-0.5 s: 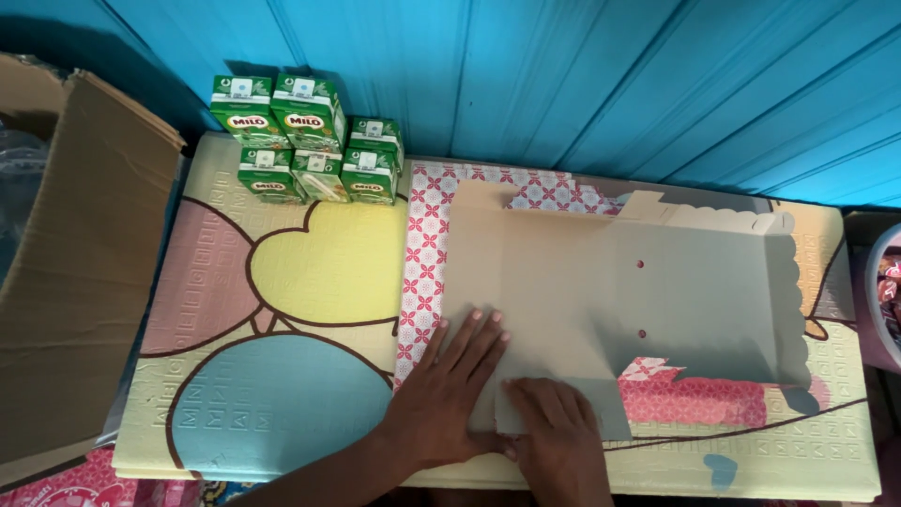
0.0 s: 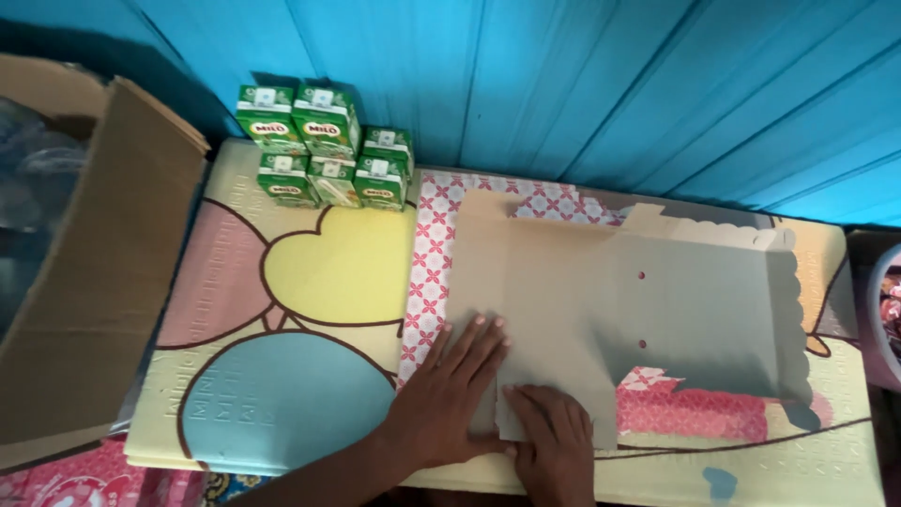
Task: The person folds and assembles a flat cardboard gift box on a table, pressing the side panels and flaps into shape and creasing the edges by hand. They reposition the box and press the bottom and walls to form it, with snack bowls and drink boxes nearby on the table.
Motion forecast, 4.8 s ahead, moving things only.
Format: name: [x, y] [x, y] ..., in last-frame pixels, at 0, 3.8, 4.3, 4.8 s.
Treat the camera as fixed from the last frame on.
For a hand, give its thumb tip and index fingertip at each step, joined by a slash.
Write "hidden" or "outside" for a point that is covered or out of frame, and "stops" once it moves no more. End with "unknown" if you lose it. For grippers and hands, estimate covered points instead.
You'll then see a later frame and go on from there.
flat cardboard gift box: [615, 310] [273, 417] stops

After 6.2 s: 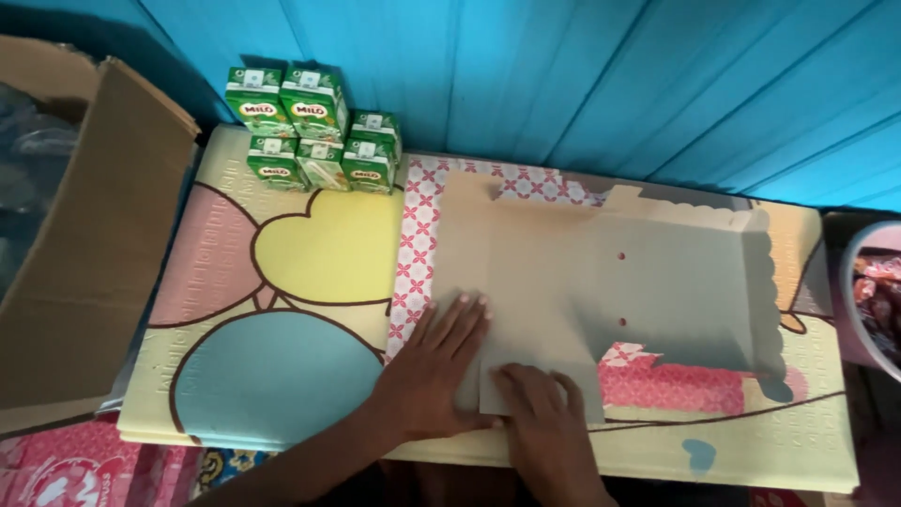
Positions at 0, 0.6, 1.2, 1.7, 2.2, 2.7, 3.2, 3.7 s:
flat cardboard gift box: [595, 290] [596, 268] [642, 276] [661, 276] [669, 282] [666, 282] [646, 284] [631, 306]
right hand: [504, 422]/[498, 373] [516, 410]/[503, 367] [546, 418]/[529, 380] [562, 421]/[548, 378] [569, 427]/[561, 379] [572, 429]/[574, 381] [585, 426]/[580, 380] [589, 417]/[576, 376]

